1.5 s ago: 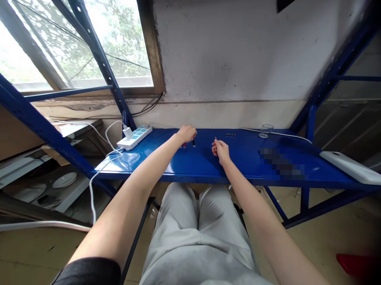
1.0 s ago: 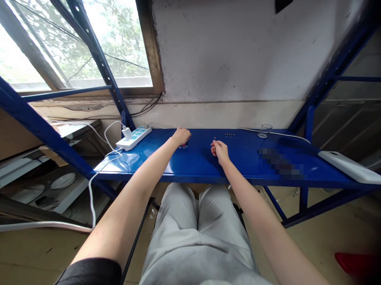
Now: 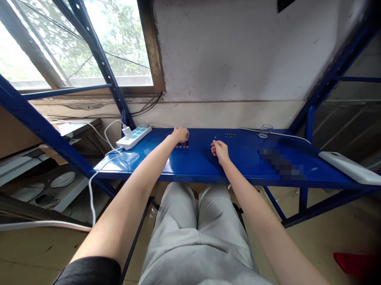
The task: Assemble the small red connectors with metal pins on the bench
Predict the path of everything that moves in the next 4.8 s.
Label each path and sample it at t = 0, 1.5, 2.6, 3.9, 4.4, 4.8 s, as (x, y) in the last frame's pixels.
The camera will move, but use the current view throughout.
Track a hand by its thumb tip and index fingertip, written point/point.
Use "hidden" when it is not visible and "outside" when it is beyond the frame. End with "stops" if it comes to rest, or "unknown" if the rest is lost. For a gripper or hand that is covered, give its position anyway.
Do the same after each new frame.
small red-handled screwdriver: (213, 147) (214, 148) (198, 146) (198, 149) stops
left hand: (186, 140)/(187, 140) (185, 144)/(187, 150) (180, 143)/(183, 149) (189, 146)/(190, 146) (190, 146)/(191, 146) (194, 147)/(194, 148)
right hand: (213, 140)/(213, 146) (213, 140)/(213, 146) (193, 149)/(195, 146) (198, 149)/(196, 149) (199, 146)/(198, 153) (201, 144)/(201, 152)

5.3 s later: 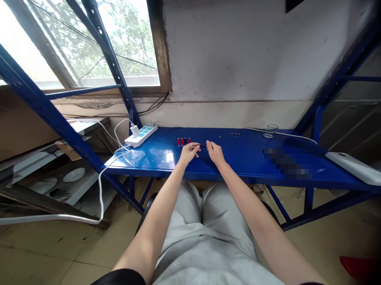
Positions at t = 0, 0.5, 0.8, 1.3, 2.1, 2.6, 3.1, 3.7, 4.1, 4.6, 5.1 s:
small black connector: (197, 146) (198, 146) (197, 146) (197, 147) (198, 146) (197, 145) (198, 146) (198, 148) (199, 149) (215, 137) (215, 137)
right hand: (208, 142)/(207, 151) (206, 142)/(207, 150) (206, 143)/(206, 150) (205, 143)/(206, 150) (206, 143)/(207, 150) (208, 141)/(209, 149) (204, 144)/(205, 148) (199, 151)/(199, 152) (199, 152)/(199, 152) (213, 139)/(215, 141) (214, 140)/(216, 141)

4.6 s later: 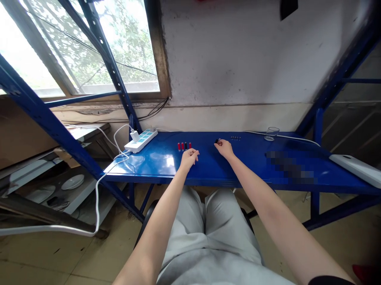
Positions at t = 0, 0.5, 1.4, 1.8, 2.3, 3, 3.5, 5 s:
small red connector: (190, 146) (190, 146) (190, 146) (190, 146) (193, 146) (198, 147) (199, 149) (203, 148)
small red-handled screwdriver: hidden hidden hidden (223, 146) (223, 148) (221, 148) (210, 153) hidden
left hand: (198, 151)/(199, 155) (199, 151)/(199, 156) (194, 152)/(195, 157) (195, 155)/(192, 146) (196, 151)/(189, 139) (198, 148)/(199, 148) (197, 146)/(198, 146) (200, 146)/(201, 151)
right hand: (215, 144)/(217, 146) (216, 145)/(217, 145) (218, 148)/(219, 145) (220, 147)/(224, 145) (221, 148)/(220, 147) (219, 149)/(218, 148) (207, 152)/(205, 151) (210, 150)/(209, 151)

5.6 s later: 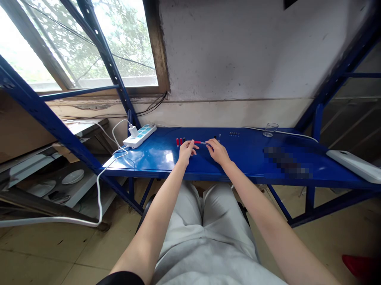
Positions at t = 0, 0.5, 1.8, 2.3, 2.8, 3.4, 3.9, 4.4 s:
small red connector: (198, 142) (202, 146) (212, 144) (217, 140) (215, 140) stops
left hand: (194, 140)/(195, 144) (203, 145)/(201, 146) (198, 144)/(197, 147) stops
right hand: (208, 145)/(204, 143) (206, 147)/(201, 144) (211, 144)/(212, 146) (217, 143)/(218, 144) (214, 143)/(216, 144) (215, 144)/(217, 145) stops

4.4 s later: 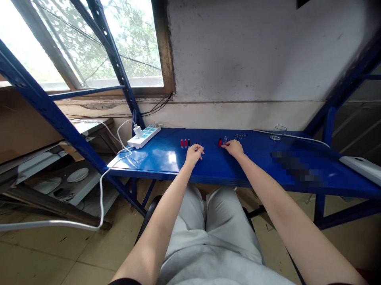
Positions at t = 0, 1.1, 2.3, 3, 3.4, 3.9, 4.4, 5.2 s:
small black connector: (189, 142) hidden (202, 145) (202, 147) stops
left hand: (203, 147)/(203, 150) (195, 150)/(189, 139) (201, 144)/(200, 144) (204, 148)/(203, 146) (204, 148)/(203, 146) (204, 148)/(203, 146) (204, 148)/(204, 146) (204, 146)/(204, 149)
right hand: (222, 146)/(225, 149) (213, 147)/(208, 145) (212, 147)/(211, 148) (211, 147)/(213, 153) stops

